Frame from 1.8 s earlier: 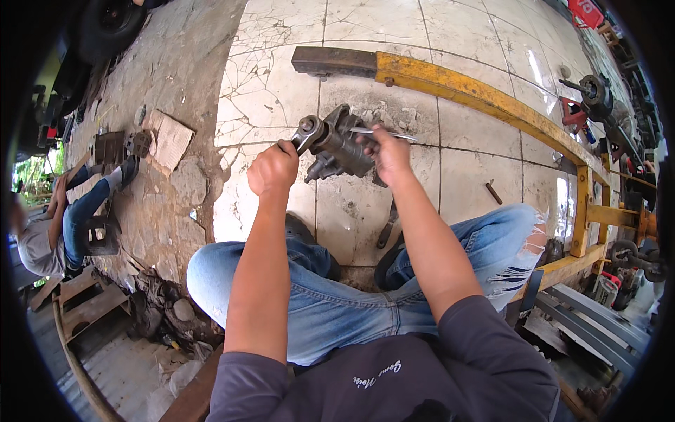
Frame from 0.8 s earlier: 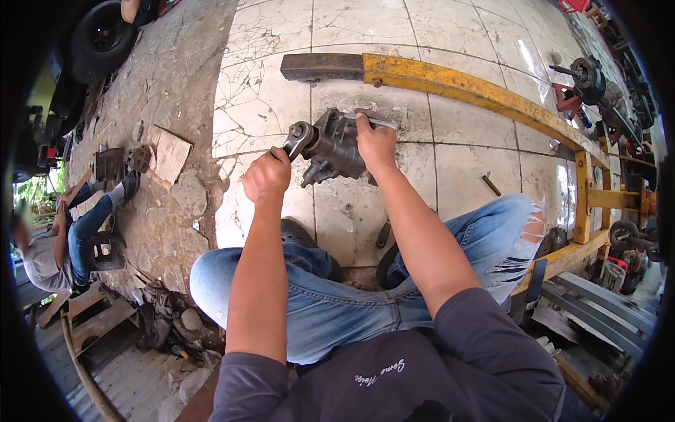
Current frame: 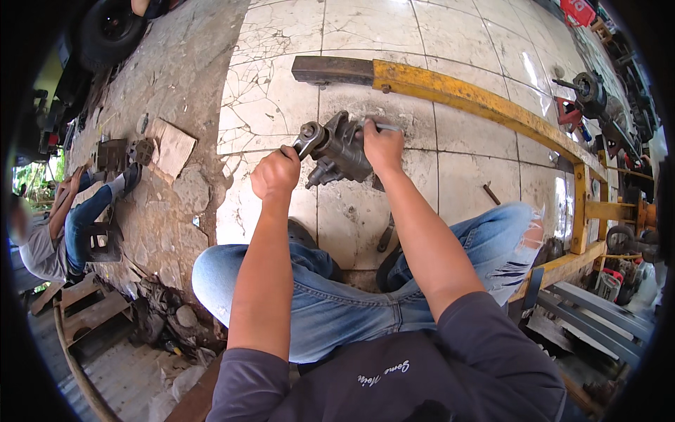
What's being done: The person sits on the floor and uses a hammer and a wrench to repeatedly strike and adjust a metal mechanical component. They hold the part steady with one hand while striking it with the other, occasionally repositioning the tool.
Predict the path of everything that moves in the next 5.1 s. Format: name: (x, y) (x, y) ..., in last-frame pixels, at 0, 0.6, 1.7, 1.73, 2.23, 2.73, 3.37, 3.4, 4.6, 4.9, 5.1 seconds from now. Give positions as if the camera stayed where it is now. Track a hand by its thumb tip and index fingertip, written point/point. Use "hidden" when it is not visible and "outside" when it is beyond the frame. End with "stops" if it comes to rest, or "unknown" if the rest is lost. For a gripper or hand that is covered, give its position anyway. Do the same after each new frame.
thin silver metal tool: (382, 127) (380, 125) (382, 119) (382, 119) (372, 131) (369, 138) (385, 126) (385, 128) (370, 131) (385, 124) (382, 126)
right hand: (368, 119)/(364, 120) (365, 119)/(361, 120) (369, 114)/(363, 115) (368, 116)/(362, 118) (360, 125)/(357, 121) (354, 130)/(351, 125) (379, 118)/(373, 116) (376, 120)/(371, 118) (357, 126)/(352, 128) (371, 123)/(365, 126) (377, 119)/(372, 121)

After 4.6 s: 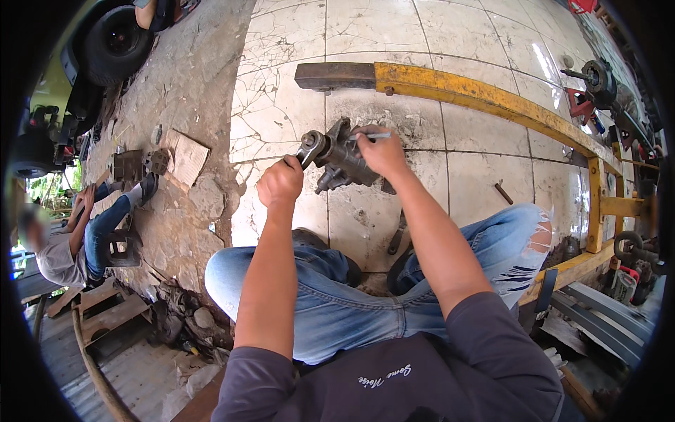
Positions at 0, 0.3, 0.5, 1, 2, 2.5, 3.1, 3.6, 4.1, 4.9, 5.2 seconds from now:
grey metal steering gearbox with arm: (344, 156) (345, 156) (343, 155) (340, 158) (342, 162) (338, 160) (332, 162) (339, 156) stops
thin silver metal tool: (373, 136) (388, 128) (386, 130) (367, 116) (383, 131) (385, 128) (371, 149) (418, 136) (433, 176) hidden hidden
wire brush: (403, 218) (403, 218) (403, 218) (403, 218) (403, 218) (403, 218) (403, 218) (403, 218) (403, 218) (390, 122) (343, 110)
left hand: (287, 155)/(286, 174) (289, 156)/(287, 174) (288, 155)/(287, 173) (288, 157)/(285, 173) (296, 159)/(292, 173) (284, 147)/(280, 165) (302, 174)/(282, 158) (294, 169)/(280, 165) (288, 172)/(283, 173) (296, 173)/(293, 174) (298, 172)/(296, 172)
right hand: (360, 132)/(356, 134) (374, 128)/(369, 131) (380, 123)/(376, 125) (356, 117)/(354, 118) (372, 128)/(370, 123) (370, 127)/(366, 122) (360, 147)/(357, 142) (395, 135)/(395, 141) (425, 181)/(436, 185) (397, 142)/(404, 126) (368, 131)/(362, 108)

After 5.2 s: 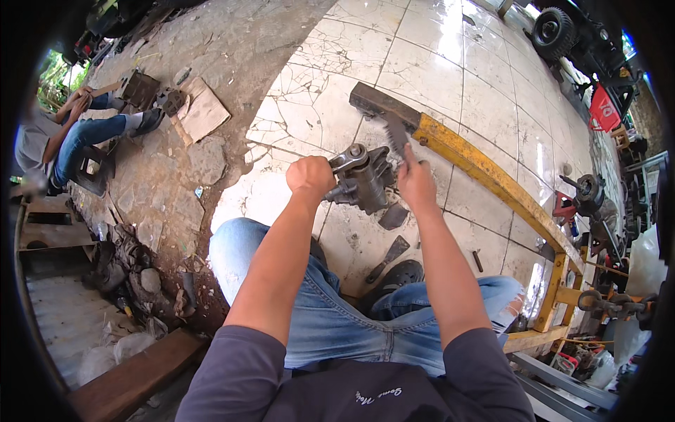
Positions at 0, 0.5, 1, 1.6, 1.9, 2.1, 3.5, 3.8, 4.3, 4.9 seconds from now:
wire brush: (399, 139) (344, 149) (394, 168) (378, 166) (387, 170) (399, 156) (386, 169) (398, 158) (390, 194) (396, 166)
right hand: (402, 166)/(404, 145) (394, 174)/(396, 148) (406, 181)/(417, 170) (385, 188)/(406, 177) (385, 180)/(403, 172) (393, 179)/(411, 169) (372, 195)/(387, 188) (385, 182)/(393, 180) (377, 197)/(381, 204) (374, 187)/(382, 194)

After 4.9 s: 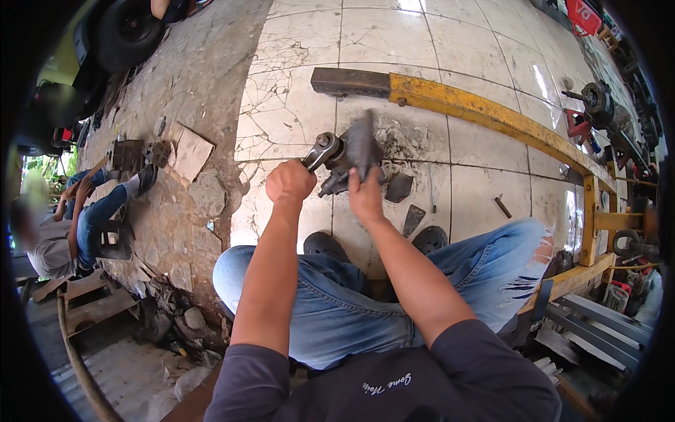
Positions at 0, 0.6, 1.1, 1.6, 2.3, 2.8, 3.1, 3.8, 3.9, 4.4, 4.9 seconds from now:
wire brush: (363, 146) (382, 140) (377, 143) (373, 142) (376, 135) (406, 140) (399, 149) (392, 136) (386, 133) (372, 147) (348, 129)
right hand: (365, 168)/(378, 171) (372, 164)/(388, 164) (370, 164)/(384, 165) (370, 169)/(383, 170) (366, 151)/(375, 157) (392, 159)/(401, 165) (385, 161)/(386, 175) (374, 153)/(379, 164) (369, 156)/(377, 164) (369, 167)/(385, 166) (360, 158)/(367, 130)

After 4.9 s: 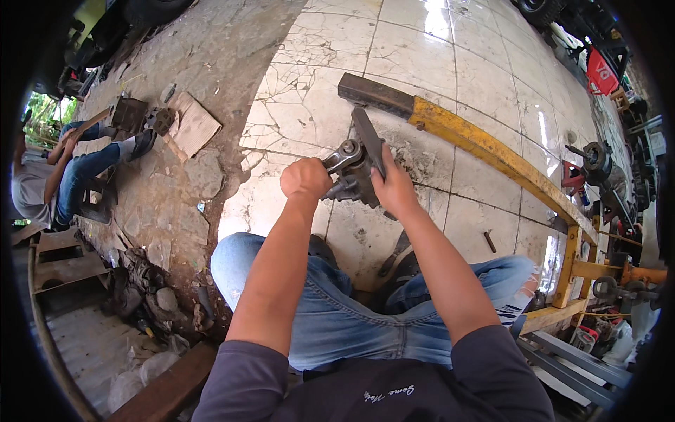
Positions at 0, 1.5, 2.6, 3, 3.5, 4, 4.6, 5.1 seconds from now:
grey metal steering gearbox with arm: (354, 172) (363, 174) (363, 174) (362, 172) (355, 175) (369, 176) stops
wire brush: (369, 140) (399, 177) (397, 176) (400, 168) (382, 162) (405, 158) (399, 140) (389, 135)
left hand: (320, 176)/(316, 175) (322, 191)/(312, 192) (327, 192)/(312, 188) (327, 194)/(315, 190) (331, 192)/(320, 188) (335, 193)/(326, 188) (339, 194)/(333, 190) (339, 193)/(333, 189)
right hand: (375, 170)/(387, 145) (386, 196)/(393, 200) (386, 196)/(396, 196) (386, 194)/(398, 191) (380, 191)/(393, 185) (400, 175)/(412, 163) (413, 167)/(411, 140) (410, 155)/(413, 134)

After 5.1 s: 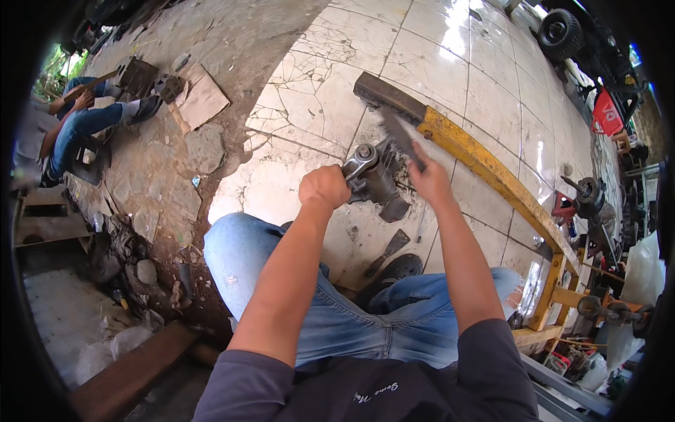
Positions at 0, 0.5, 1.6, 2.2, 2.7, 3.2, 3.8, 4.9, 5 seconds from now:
wire brush: (401, 138) (387, 144) (392, 160) (409, 171) (388, 152) (402, 156) (402, 155) (401, 154) (406, 136)
right hand: (418, 161)/(423, 141) (406, 173)/(411, 152) (389, 183)/(402, 171) (403, 190)/(416, 179) (391, 182)/(406, 167) (398, 174)/(410, 164) (392, 169)/(402, 157) (396, 172)/(411, 159) (394, 168)/(410, 153)

